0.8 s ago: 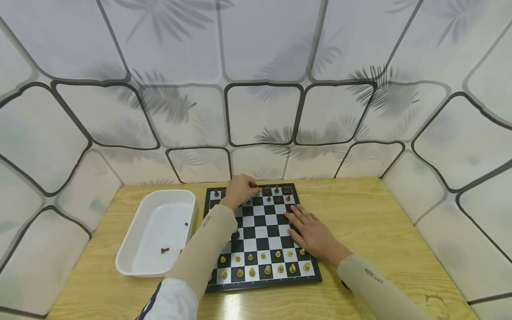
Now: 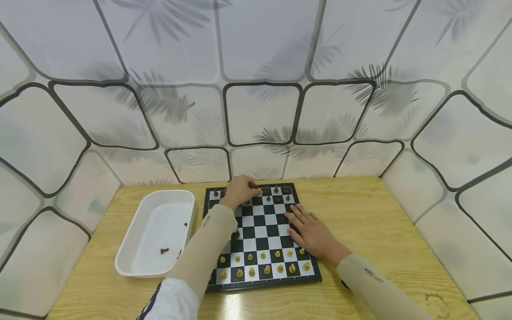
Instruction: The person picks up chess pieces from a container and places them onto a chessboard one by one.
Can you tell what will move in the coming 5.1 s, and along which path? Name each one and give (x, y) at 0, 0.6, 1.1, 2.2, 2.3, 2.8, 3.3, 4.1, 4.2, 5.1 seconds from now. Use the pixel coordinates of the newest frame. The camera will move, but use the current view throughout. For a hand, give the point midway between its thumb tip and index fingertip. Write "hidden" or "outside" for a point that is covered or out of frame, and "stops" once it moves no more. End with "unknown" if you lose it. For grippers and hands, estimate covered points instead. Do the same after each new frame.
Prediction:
dark brown chess bishop: (186, 224) (186, 224) (186, 224) hidden hidden (184, 226) (173, 249) stops
left hand: (259, 190) (243, 176) (213, 180) (189, 221) (188, 224) (188, 230) (185, 233) (179, 253) stops

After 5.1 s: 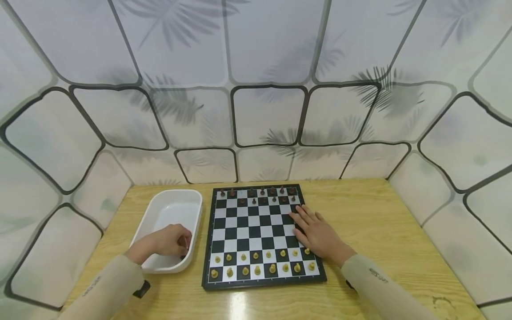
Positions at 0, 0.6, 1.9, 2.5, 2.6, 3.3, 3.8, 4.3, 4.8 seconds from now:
dark brown chess pawn: (182, 256) (182, 256) (197, 193) (224, 189) (226, 191) (232, 198) stops
left hand: (187, 251) (186, 249) (202, 196) (226, 191) (227, 192) (233, 199) stops

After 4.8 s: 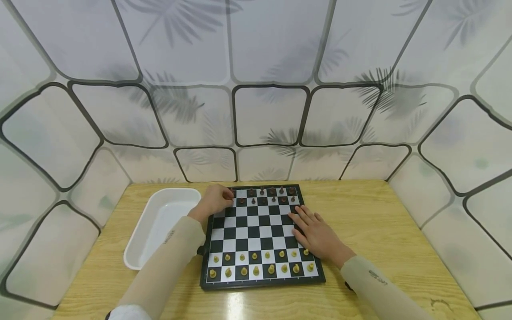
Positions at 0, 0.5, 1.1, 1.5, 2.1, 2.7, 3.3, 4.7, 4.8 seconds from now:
dark brown chess bishop: (181, 247) (181, 247) (181, 247) (181, 247) (181, 247) (182, 250) (182, 250) (187, 210) (189, 209)
left hand: (233, 200) (217, 192) (193, 205) (188, 220) (187, 239) (186, 247) (183, 253) (189, 208) (192, 207)

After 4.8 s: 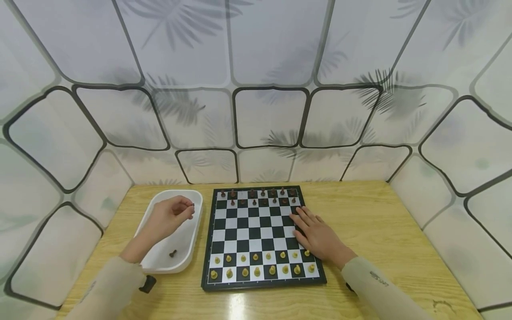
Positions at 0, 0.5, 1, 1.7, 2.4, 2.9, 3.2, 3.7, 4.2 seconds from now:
dark brown chess bishop: (190, 210) (206, 198) (223, 186) (239, 188) (240, 188) (242, 192) stops
left hand: (194, 208) (210, 198) (226, 186) (240, 187) (242, 187) (243, 190) stops

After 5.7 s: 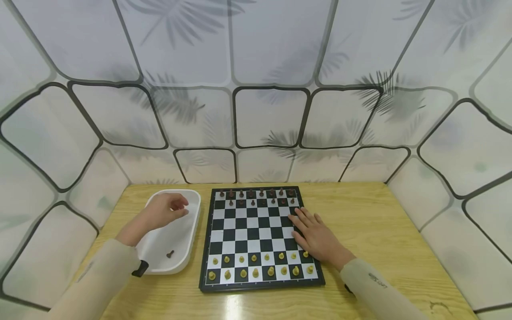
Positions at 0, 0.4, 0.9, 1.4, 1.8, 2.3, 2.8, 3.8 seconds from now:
dark brown chess pawn: (170, 254) (170, 254) (170, 254) (172, 252) (176, 246) (178, 218) (189, 202) (212, 198)
left hand: (189, 209) (182, 234) (180, 250) (174, 254) (177, 249) (181, 220) (192, 202) (213, 198)

